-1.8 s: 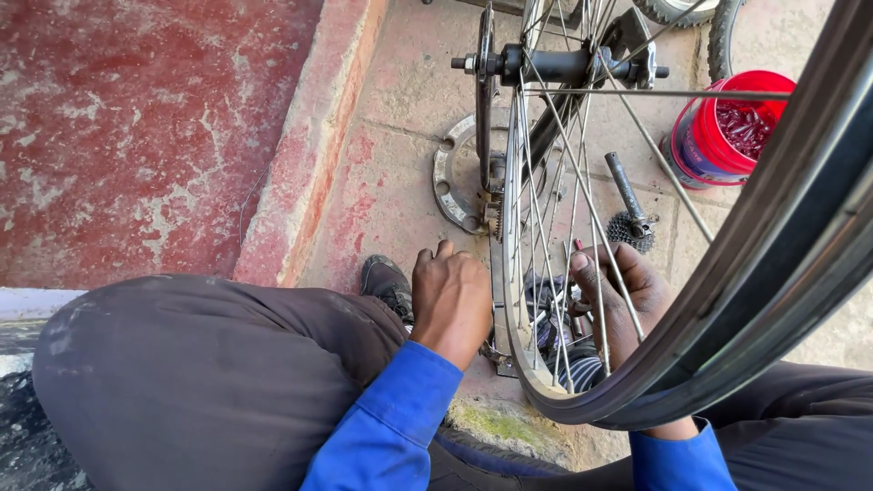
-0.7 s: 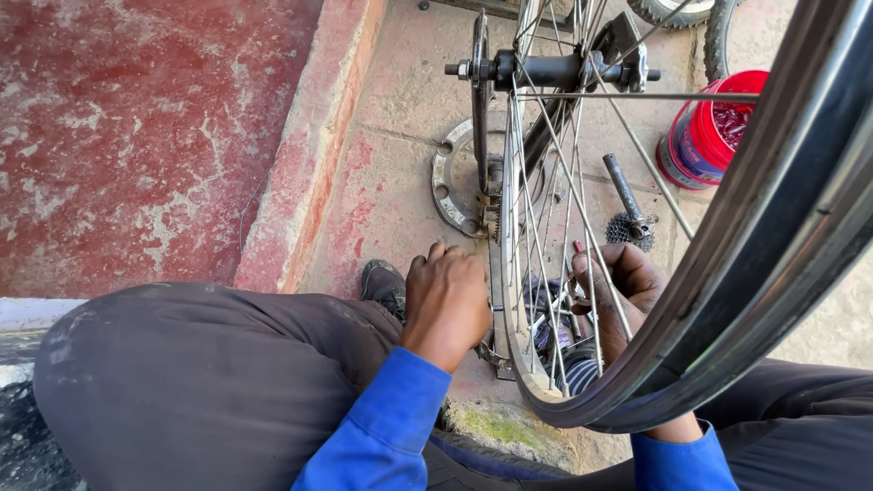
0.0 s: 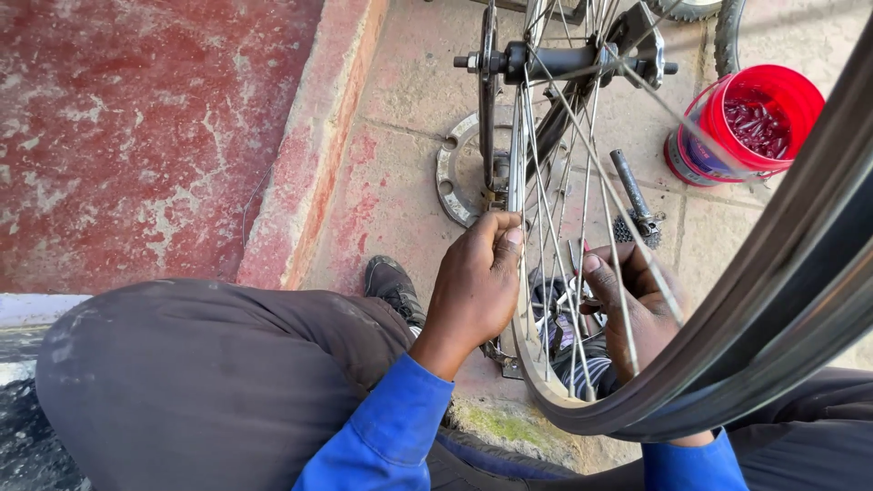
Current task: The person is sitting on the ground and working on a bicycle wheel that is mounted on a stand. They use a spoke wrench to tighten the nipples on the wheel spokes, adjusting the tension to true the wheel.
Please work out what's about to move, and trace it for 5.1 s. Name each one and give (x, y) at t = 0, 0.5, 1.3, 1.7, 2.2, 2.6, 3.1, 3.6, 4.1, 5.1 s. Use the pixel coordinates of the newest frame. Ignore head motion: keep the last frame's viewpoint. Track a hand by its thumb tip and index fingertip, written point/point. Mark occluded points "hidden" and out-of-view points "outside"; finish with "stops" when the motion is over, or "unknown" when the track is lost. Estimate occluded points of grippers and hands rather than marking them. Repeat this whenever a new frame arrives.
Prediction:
left hand: (515, 231)/(522, 228) (512, 212)/(538, 250) (490, 203)/(514, 228) (518, 212)/(520, 216) (499, 207)/(533, 233) (474, 204)/(504, 222) (506, 212)/(512, 228) (546, 234)/(529, 214) (549, 240)/(533, 218) (524, 217)/(531, 228)

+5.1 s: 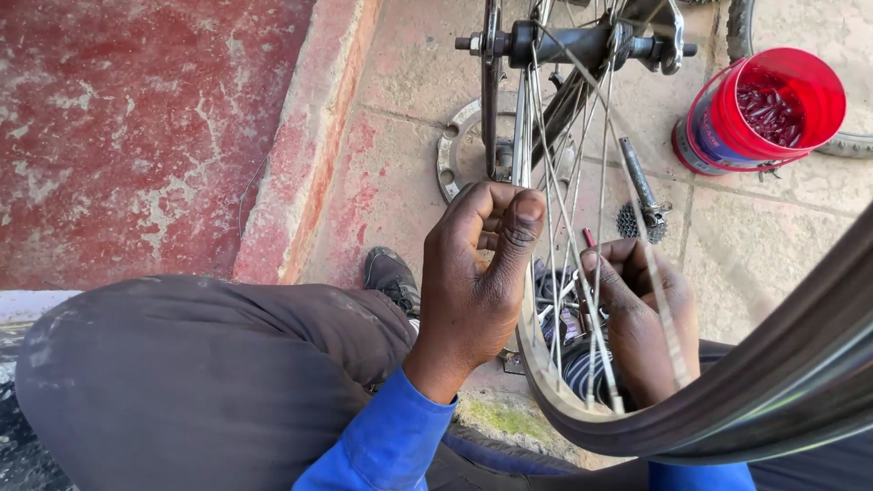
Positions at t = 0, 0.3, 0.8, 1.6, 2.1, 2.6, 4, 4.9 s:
small round metal spoke wrench: hidden hidden hidden (590, 302) (586, 305) (551, 293) (546, 298) (547, 300)
left hand: (535, 210)/(541, 221) (531, 211)/(539, 235) (523, 206)/(538, 215) (537, 239)/(538, 220) (533, 246)/(538, 231) (538, 247)/(550, 245) (539, 241)/(542, 248) (538, 239)/(543, 245)
right hand: (591, 263)/(591, 264) (591, 263)/(588, 264) (591, 263)/(590, 264) (583, 258)/(587, 263) (587, 258)/(590, 263) (555, 290)/(554, 278) (548, 309)/(542, 288) (544, 316)/(538, 298)

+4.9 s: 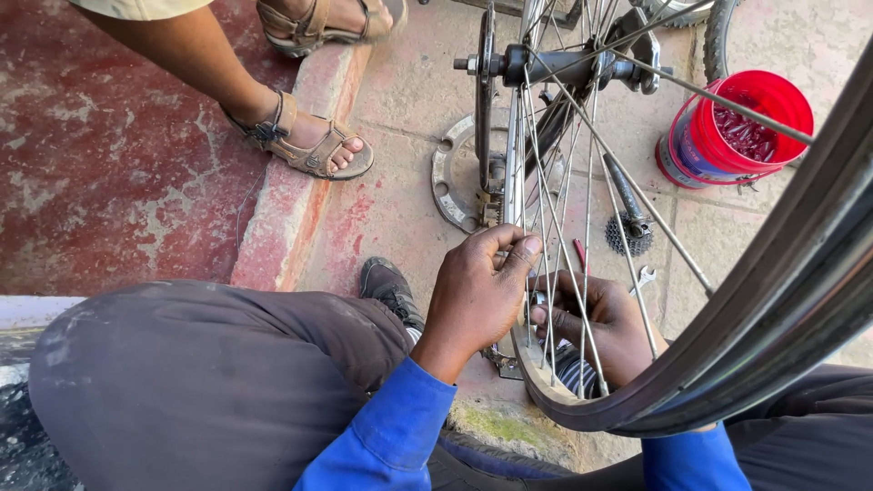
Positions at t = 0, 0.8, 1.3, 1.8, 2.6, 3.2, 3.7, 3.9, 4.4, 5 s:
small round metal spoke wrench: (537, 301) (539, 319) (540, 323) (536, 315) (539, 299) (603, 282) (616, 286) stops
left hand: (528, 241)/(534, 248) (533, 240)/(541, 257) (533, 240)/(544, 263) (533, 241)/(539, 264) (536, 240)/(517, 240) (524, 219)/(531, 261) (510, 216)/(521, 234) (531, 230)/(520, 233) (568, 238)/(536, 223) (507, 237)/(513, 235)
right hand: (535, 315)/(530, 300) (564, 329)/(540, 305) (558, 328)/(537, 304) (539, 328)/(533, 302) (540, 318)/(543, 306) (612, 251)/(600, 246) (616, 264)/(619, 248) (585, 263)/(584, 266) (580, 260)/(583, 269) (575, 265)/(582, 278)

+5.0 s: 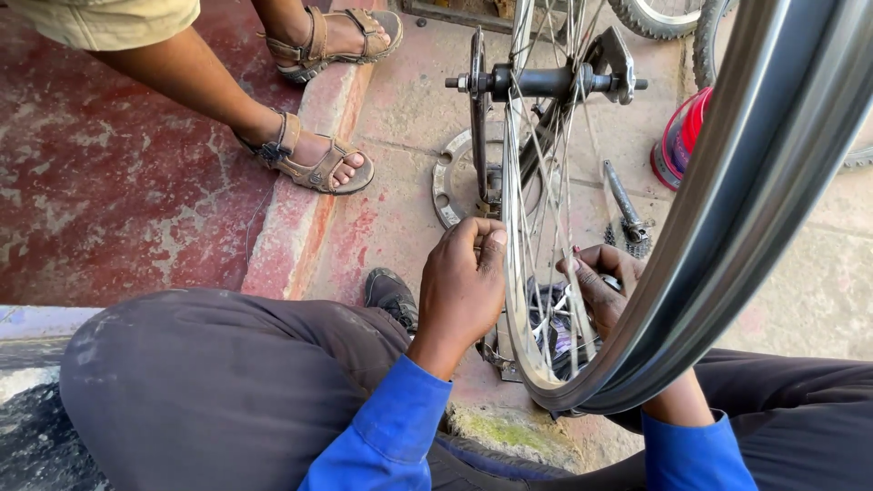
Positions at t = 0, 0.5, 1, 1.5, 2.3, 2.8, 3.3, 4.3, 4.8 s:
small round metal spoke wrench: (610, 284) (608, 286) (608, 285) (598, 276) (537, 286) (528, 308) (532, 316) (532, 320) (538, 323)
left hand: (497, 237)/(503, 236) (505, 238)/(514, 239) (520, 241)/(523, 253) (490, 223)/(503, 235) (535, 254)/(533, 248) (537, 251)/(534, 249) (539, 253)/(535, 251) stops
right hand: (563, 263)/(572, 275) (565, 261)/(568, 278) (563, 263)/(568, 276) (579, 279)/(575, 259) (582, 325)/(548, 267) (567, 300)/(547, 268) (550, 289)/(540, 273) (547, 312)/(542, 308) (542, 327)/(533, 322)

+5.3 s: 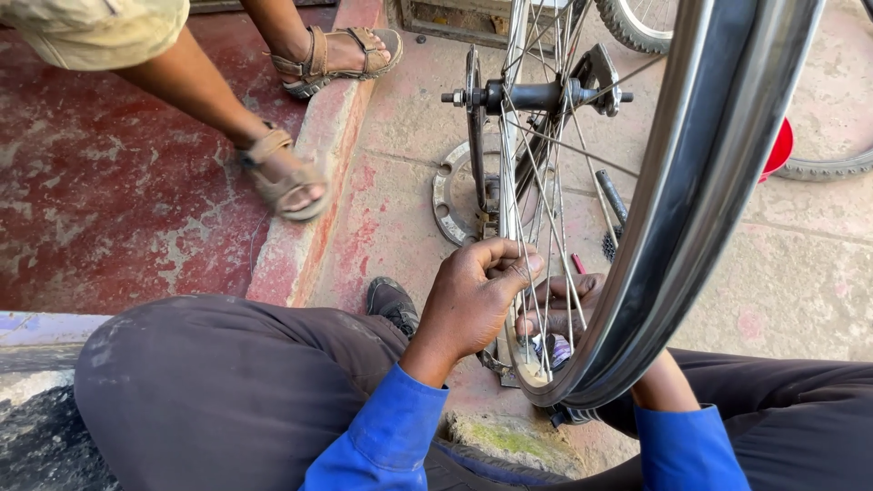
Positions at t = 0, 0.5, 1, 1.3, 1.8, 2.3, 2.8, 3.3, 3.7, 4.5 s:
small round metal spoke wrench: (527, 314) (526, 312) (530, 314) (527, 312) (523, 307) (522, 303) (520, 313) (523, 309) (523, 306) (521, 292)
left hand: (535, 261)/(532, 260) (503, 237)/(500, 244) (505, 267)/(508, 263) (505, 267)/(511, 267) (510, 271)/(513, 271) (510, 272)/(511, 271) (511, 272)/(513, 272) (512, 274)/(515, 272) (517, 268)/(514, 271) (541, 242)/(506, 235)
right hand: (537, 315)/(537, 308) (522, 323)/(531, 312) (530, 330)/(535, 308) (544, 295)/(553, 281) (523, 316)/(527, 295) (513, 316)/(518, 308) (510, 332)/(517, 308) (515, 327)/(516, 301) (520, 317)/(523, 301) (513, 296)/(523, 299)

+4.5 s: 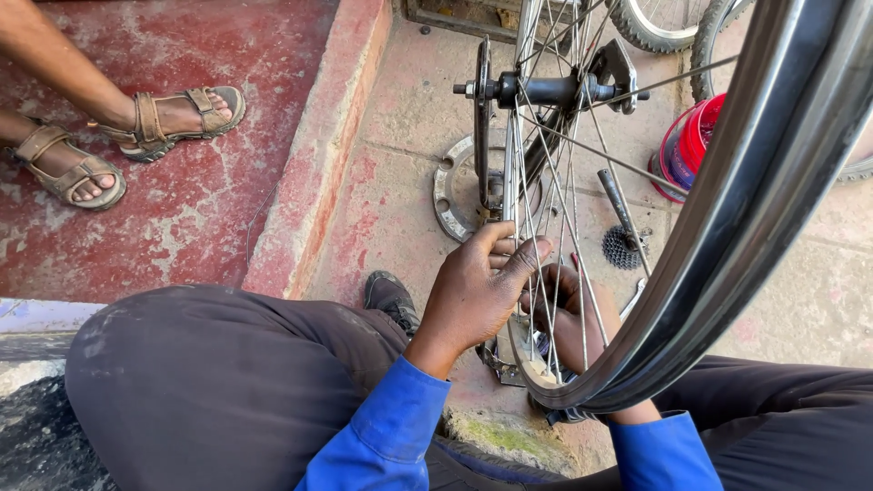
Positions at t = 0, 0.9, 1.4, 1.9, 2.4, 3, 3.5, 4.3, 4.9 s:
small round metal spoke wrench: (527, 291) (543, 283) (542, 288) (538, 286) hidden hidden hidden hidden hidden
left hand: (554, 240)/(514, 232) (549, 234)/(516, 235) (506, 208)/(524, 246) (525, 224)/(512, 234) (535, 227)/(516, 239) (506, 219)/(508, 230) (509, 219)/(517, 252) (520, 223)/(511, 230) (517, 222)/(509, 229)
right hand: (519, 294)/(529, 297) (546, 276)/(548, 269) (549, 277)/(549, 273) (538, 278)/(540, 278) (534, 278)/(536, 282) (553, 264)/(553, 268) (549, 265)/(552, 272) (544, 267)/(546, 273) (541, 265)/(546, 272)

